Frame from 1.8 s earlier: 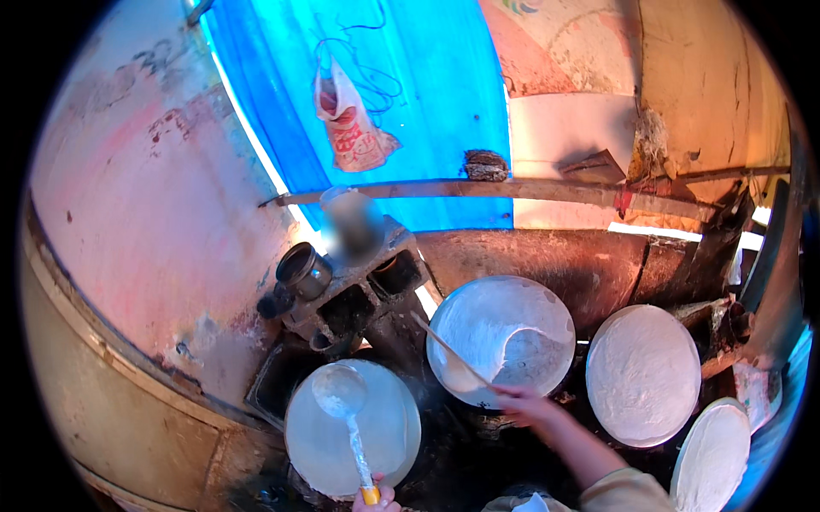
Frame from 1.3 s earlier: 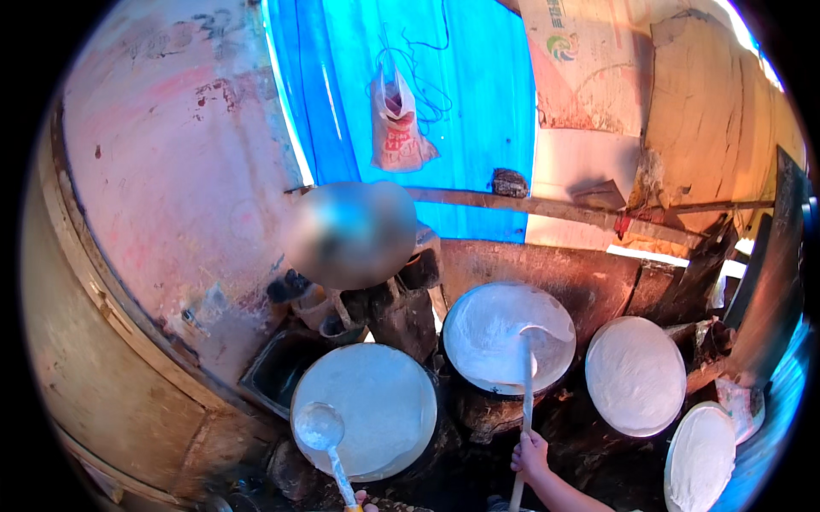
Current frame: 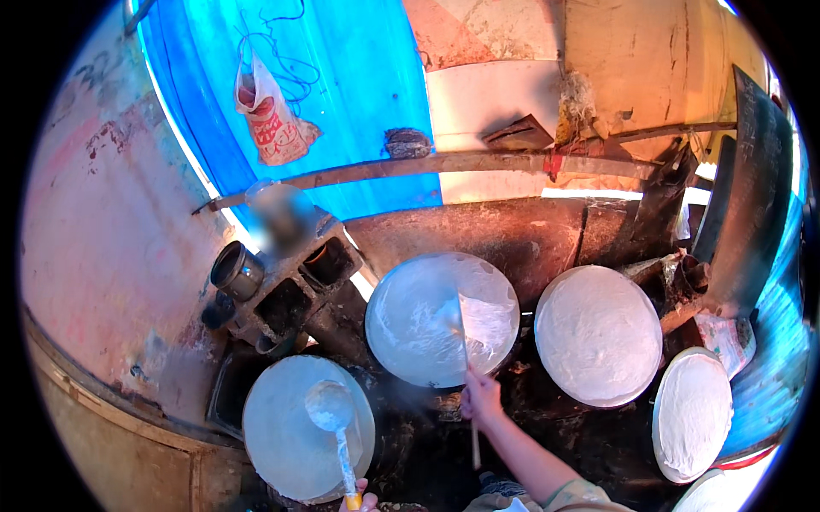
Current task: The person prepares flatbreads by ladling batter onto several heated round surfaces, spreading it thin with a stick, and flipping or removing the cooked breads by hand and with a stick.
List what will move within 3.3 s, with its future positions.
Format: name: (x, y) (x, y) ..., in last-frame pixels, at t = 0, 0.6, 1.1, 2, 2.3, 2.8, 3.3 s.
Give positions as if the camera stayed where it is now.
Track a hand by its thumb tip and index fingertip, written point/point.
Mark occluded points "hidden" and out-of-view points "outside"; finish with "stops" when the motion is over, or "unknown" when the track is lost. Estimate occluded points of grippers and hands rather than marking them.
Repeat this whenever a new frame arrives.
metal ladle with yellow handle: (343, 451) (378, 397) (423, 396) (367, 408) (344, 461) (355, 473) (360, 461)
long flat wooden spreading stick: (469, 378) (482, 381) (486, 392) (473, 343) (439, 400) (492, 308) (494, 398)
left hand: outside/(359, 489) (383, 465)/(393, 433) (452, 408)/(447, 411) (379, 444)/(387, 428) (364, 503)/(365, 504) (378, 511)/outside (370, 500)/outside
right hand: (475, 373)/(473, 364) (490, 384)/(485, 385) (486, 391)/(484, 393) (496, 367)/(485, 352) (455, 401)/(454, 394) (483, 320)/(483, 317) (497, 419)/(499, 408)

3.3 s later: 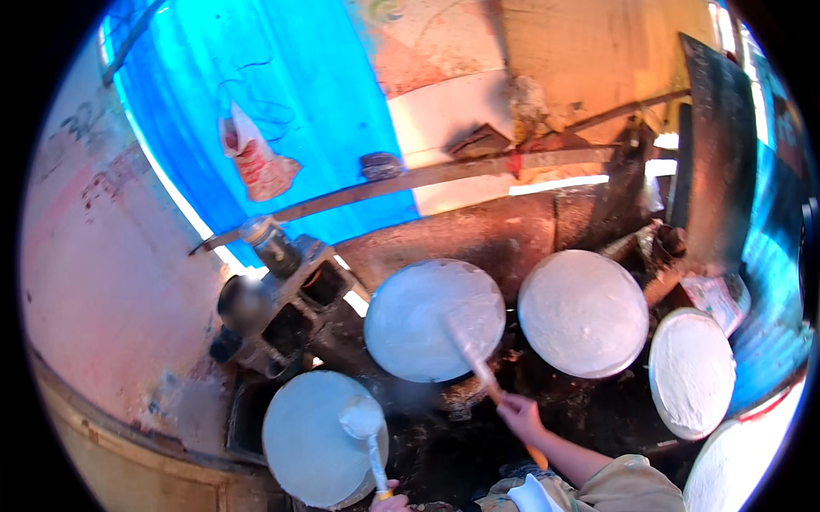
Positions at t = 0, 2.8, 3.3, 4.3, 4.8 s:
metal ladle with yellow handle: (375, 458) (677, 476) outside outside outside
long flat wooden spreading stick: (492, 387) hidden (636, 484) outside outside
left hand: (390, 494)/(388, 507) (657, 511)/(672, 495) outside outside outside

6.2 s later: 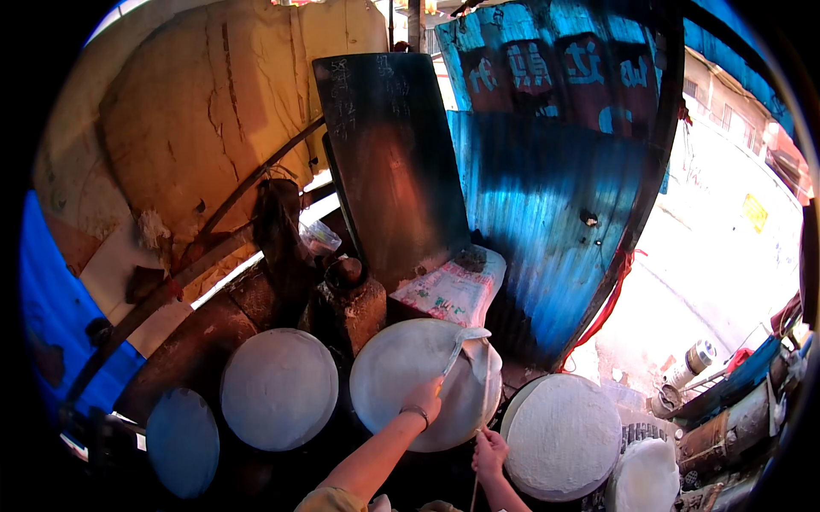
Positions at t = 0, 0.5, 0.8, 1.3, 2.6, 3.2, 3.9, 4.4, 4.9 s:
metal ladle with yellow handle: (450, 366) (386, 355) (355, 398) (322, 429) (287, 429) (310, 429) (301, 493) outside outside
long flat wooden spreading stick: (484, 416) (455, 402) (438, 399) (455, 367) (450, 387) (409, 396) (398, 425) (441, 464) (463, 457)
left hand: (436, 397)/(441, 378) (384, 387)/(384, 368) (366, 434)/(358, 414) (337, 485)/(336, 467) (325, 484)/(314, 460) (344, 483)/(334, 459) outside/(325, 511) outside outside
right hand: (478, 431)/(476, 428) (458, 410)/(455, 407) (449, 403)/(448, 399) (460, 393)/(462, 390) (476, 386)/(472, 384) (450, 395)/(447, 394) (407, 450)/(401, 444) (433, 461)/(431, 472) (460, 462)/(457, 467)

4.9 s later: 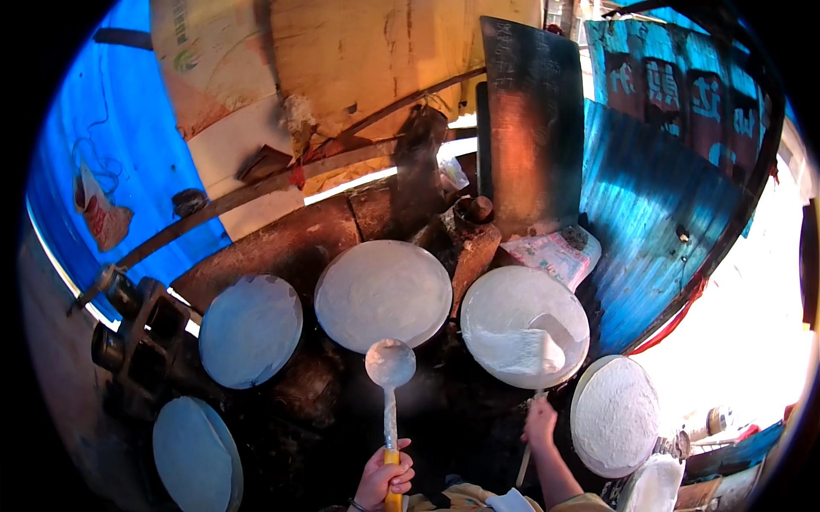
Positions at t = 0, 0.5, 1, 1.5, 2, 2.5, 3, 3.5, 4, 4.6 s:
metal ladle with yellow handle: (391, 425) (410, 400) (443, 407) (507, 347) (495, 363) (480, 360) (529, 347) (519, 351) (472, 356) (474, 409)
long flat wooden spreading stick: (536, 403) (562, 372) (541, 391) (527, 389) (512, 402) (548, 345) (562, 402) (536, 379) (533, 386) (496, 423)
left hand: (404, 470)/(405, 443) (416, 454)/(420, 429) (440, 460)/(447, 437) (506, 392)/(507, 376) (504, 388)/(502, 389) (485, 390)/(490, 384) (522, 385)/(519, 376) (528, 384)/(527, 378) (480, 395)/(484, 385) (493, 444)/(487, 436)
right hand: (531, 407)/(526, 412) (563, 378)/(559, 372) (536, 390)/(533, 386) (534, 401)/(529, 400) (518, 402)/(509, 398) (554, 372)/(553, 367) (560, 408)/(556, 403) (543, 387)/(536, 383) (542, 402)/(536, 399) (504, 445)/(500, 438)

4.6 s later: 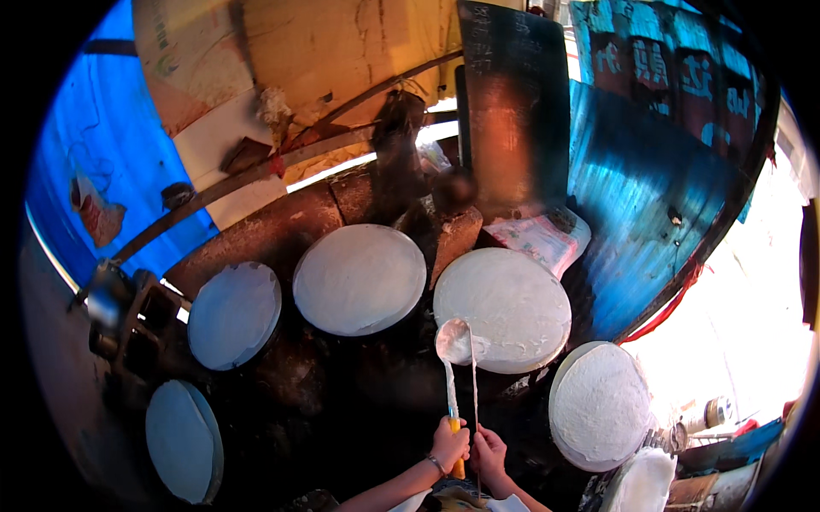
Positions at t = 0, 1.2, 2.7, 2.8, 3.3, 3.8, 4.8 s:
metal ladle with yellow handle: (451, 394) (329, 410) outside outside outside (275, 450) (514, 419)
long flat wooden spreading stick: (475, 410) (489, 374) (154, 401) (144, 406) (232, 360) (536, 351) (613, 472)
thin round flatbread: (181, 440) (181, 440) (156, 450) (143, 456) (214, 461) (479, 422) (636, 496)
left hand: (469, 431)/(464, 423) (339, 433)/(341, 427) outside outside outside (295, 477)/(296, 469) (497, 445)/(507, 444)
right hand: (482, 433)/(479, 426) (497, 388)/(497, 381) (177, 425)/(181, 425) (164, 430)/(168, 430) (252, 403)/(259, 409) (518, 398)/(522, 405) (600, 501)/(601, 501)

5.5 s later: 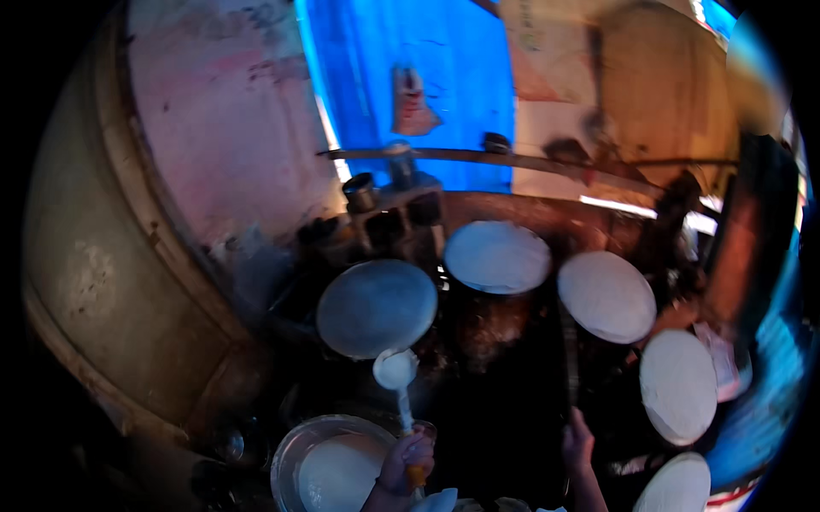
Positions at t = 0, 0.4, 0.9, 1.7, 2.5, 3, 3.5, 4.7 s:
metal ladle with yellow handle: (405, 416) (315, 472) (299, 449) (311, 453) (322, 499) (331, 511) (353, 485) (222, 509)
long flat wooden spreading stick: (571, 384) (352, 354) (367, 287) (364, 277) (367, 321) (350, 384) (375, 416) (269, 460)
left hand: (417, 435)/(419, 429) (332, 486)/(333, 494) (318, 461)/(320, 470) (332, 457)/(335, 467) (340, 501)/(335, 499) outside (373, 493)/(374, 495) outside
right hand: (568, 433)/(571, 415) (393, 366)/(377, 351) (377, 292)/(371, 285) (383, 282)/(371, 280) (400, 320)/(391, 316) (366, 401)/(361, 392) (403, 431)/(393, 423) (337, 466)/(316, 457)

